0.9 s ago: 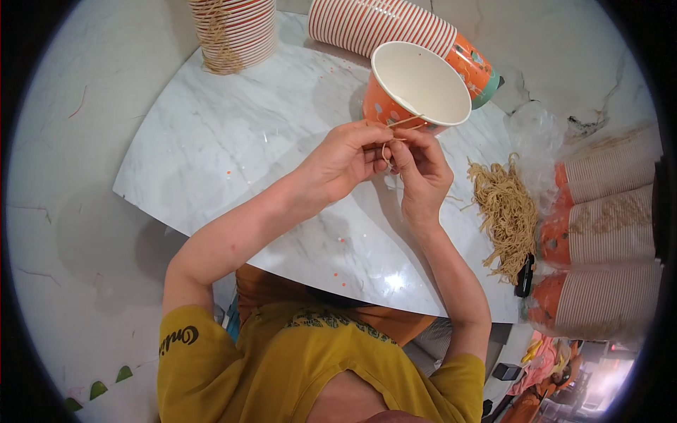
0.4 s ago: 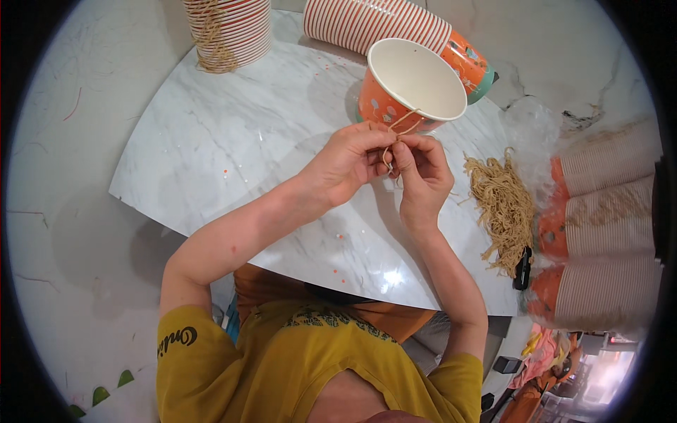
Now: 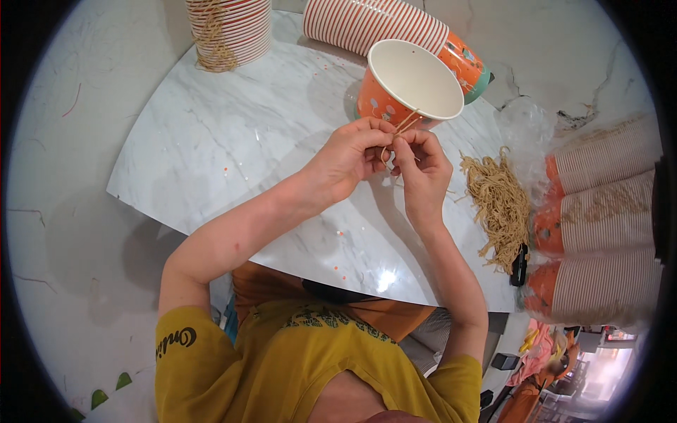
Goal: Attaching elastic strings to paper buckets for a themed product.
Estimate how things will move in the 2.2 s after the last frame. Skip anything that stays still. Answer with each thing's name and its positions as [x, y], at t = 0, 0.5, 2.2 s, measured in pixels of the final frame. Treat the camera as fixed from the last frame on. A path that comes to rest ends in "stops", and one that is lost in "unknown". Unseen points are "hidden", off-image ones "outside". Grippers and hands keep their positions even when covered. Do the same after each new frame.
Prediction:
tan elastic string: [394, 139] [397, 139] [404, 130]

